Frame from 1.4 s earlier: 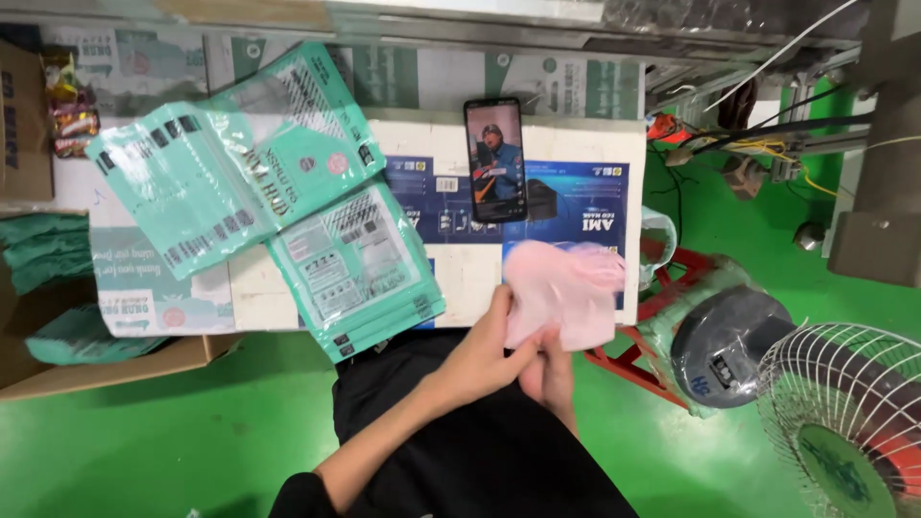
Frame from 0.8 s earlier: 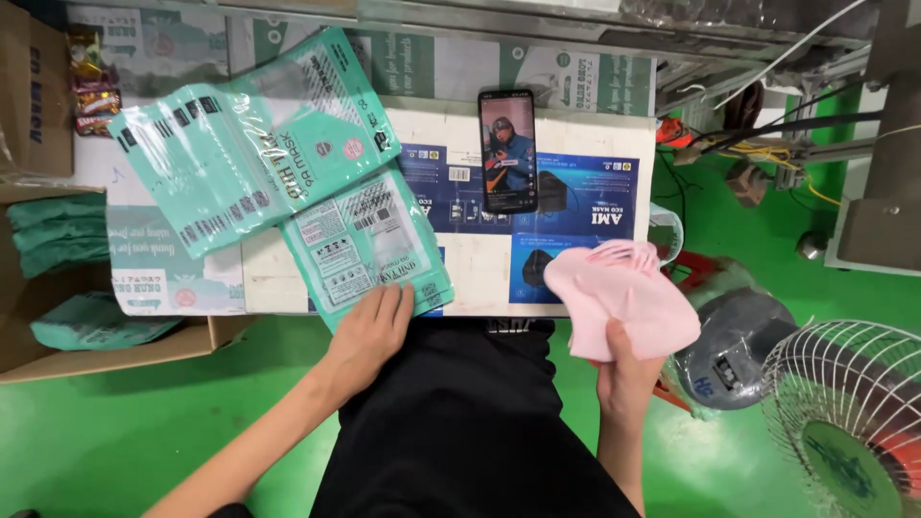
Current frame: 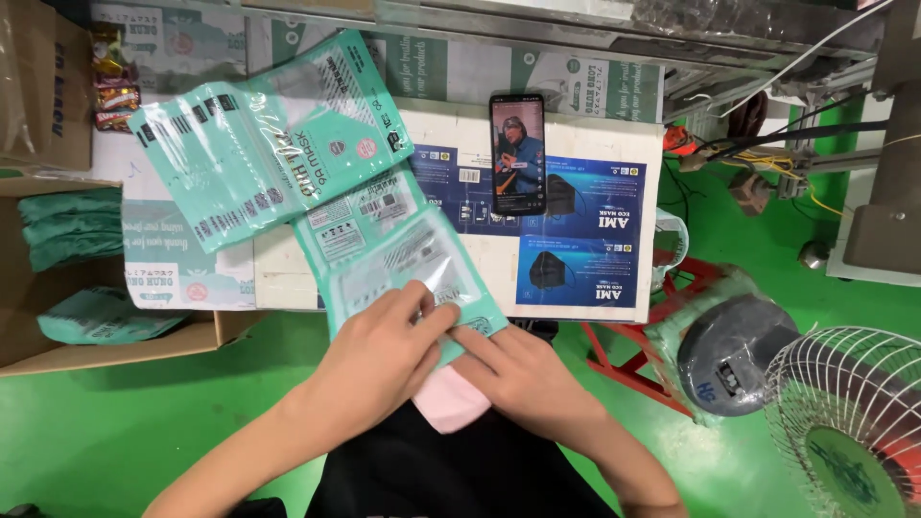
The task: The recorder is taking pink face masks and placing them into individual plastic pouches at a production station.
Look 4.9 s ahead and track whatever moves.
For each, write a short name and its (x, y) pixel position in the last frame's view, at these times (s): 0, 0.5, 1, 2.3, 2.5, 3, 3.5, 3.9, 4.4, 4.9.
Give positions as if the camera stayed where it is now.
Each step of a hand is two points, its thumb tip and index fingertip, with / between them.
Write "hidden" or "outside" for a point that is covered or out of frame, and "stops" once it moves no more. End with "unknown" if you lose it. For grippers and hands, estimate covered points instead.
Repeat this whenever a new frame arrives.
stack of pink face masks: (452, 399) (517, 370) (539, 315) hidden hidden (251, 390) (182, 431) (230, 398) (312, 368) (308, 389)
teal plastic mask pouch: (407, 288) (433, 282) (429, 282) (405, 381) (363, 373) (243, 397) (183, 428) (233, 400) (356, 359) (361, 384)
left hand: (423, 347)/(446, 311) (430, 358)/(444, 316) (484, 322)/(481, 288) (407, 395)/(408, 360) (373, 399)/(369, 380) (281, 433)/(275, 424) (231, 448)/(221, 447) (270, 427)/(267, 421) (342, 409)/(342, 398) (329, 424)/(325, 425)
right hand: (483, 387)/(458, 360) (524, 372)/(529, 316) (523, 336)/(524, 308) (460, 384)/(462, 360) (417, 400)/(413, 374) (327, 409)/(308, 403) (273, 437)/(240, 432) (334, 384)/(319, 381) (445, 338)/(436, 330) (462, 344)/(448, 333)

